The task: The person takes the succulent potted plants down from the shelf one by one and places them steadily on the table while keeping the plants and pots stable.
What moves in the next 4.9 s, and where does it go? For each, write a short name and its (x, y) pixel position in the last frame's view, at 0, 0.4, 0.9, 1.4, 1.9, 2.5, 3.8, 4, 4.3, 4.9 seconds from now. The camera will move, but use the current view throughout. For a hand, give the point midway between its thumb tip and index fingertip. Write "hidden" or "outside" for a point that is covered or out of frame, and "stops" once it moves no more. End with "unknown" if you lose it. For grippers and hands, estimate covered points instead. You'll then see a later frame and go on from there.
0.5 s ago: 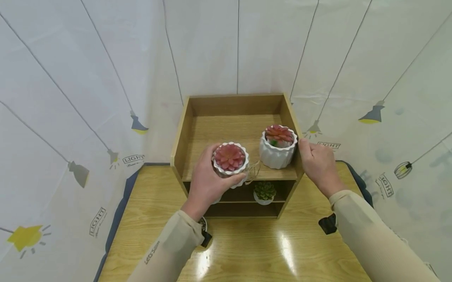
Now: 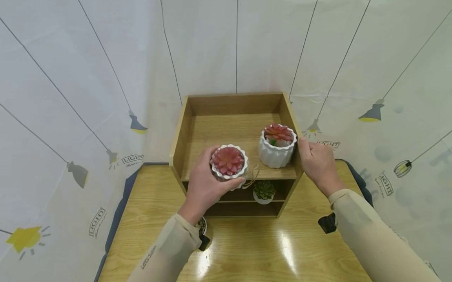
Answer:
pink succulent in white scalloped pot with twine: (229, 164) (228, 170) (228, 172) (228, 177) (228, 184) (229, 191) (232, 206) (232, 210) (233, 215) (231, 221)
left hand: (234, 162) (234, 167) (234, 170) (234, 176) (234, 183) (235, 189) (236, 203) (237, 206) (238, 211) (236, 216)

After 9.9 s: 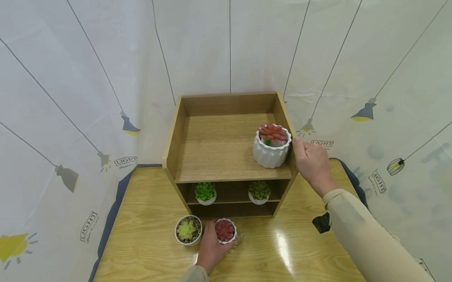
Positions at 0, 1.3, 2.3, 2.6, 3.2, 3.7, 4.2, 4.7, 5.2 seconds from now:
left hand: (227, 226) (225, 226) (222, 223) (221, 222) (215, 211) (199, 187) (186, 165) (180, 149) (173, 139)

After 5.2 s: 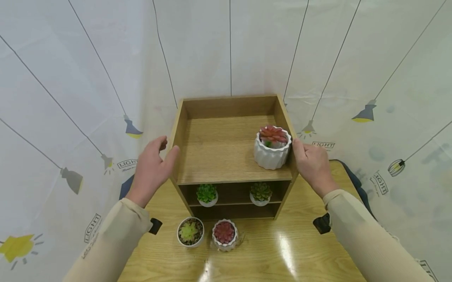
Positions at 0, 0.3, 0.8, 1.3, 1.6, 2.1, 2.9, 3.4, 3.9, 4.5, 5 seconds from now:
left hand: (175, 141) (178, 146) (172, 151) stops
right hand: (297, 152) (297, 152) (297, 152) (297, 152) (297, 152) (295, 150) (280, 138) (271, 140) stops

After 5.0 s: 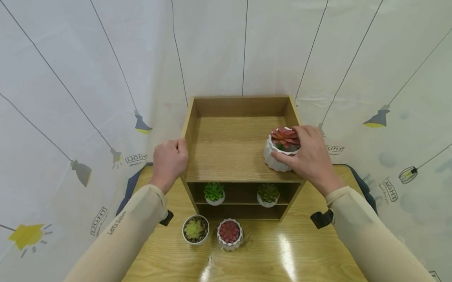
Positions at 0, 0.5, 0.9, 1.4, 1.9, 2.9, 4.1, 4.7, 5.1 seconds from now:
red-orange succulent in white ribbed pot: (283, 149) (284, 149) (288, 152) (290, 159) (292, 168) (293, 190) (289, 216) (284, 224) (278, 227)
right hand: (279, 143) (280, 143) (283, 146) (284, 153) (286, 163) (287, 182) (286, 209) (280, 217) (276, 220)

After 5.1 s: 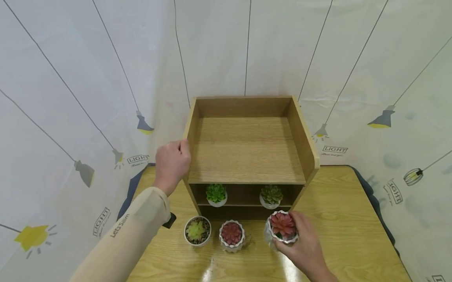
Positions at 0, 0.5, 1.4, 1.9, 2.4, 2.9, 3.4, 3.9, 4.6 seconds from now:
red-orange succulent in white ribbed pot: (281, 229) (277, 231) (272, 233) (271, 233) stops
right hand: (278, 222) (274, 223) (269, 225) (268, 226) (268, 227) (268, 228) (270, 229) (274, 215) (274, 207)

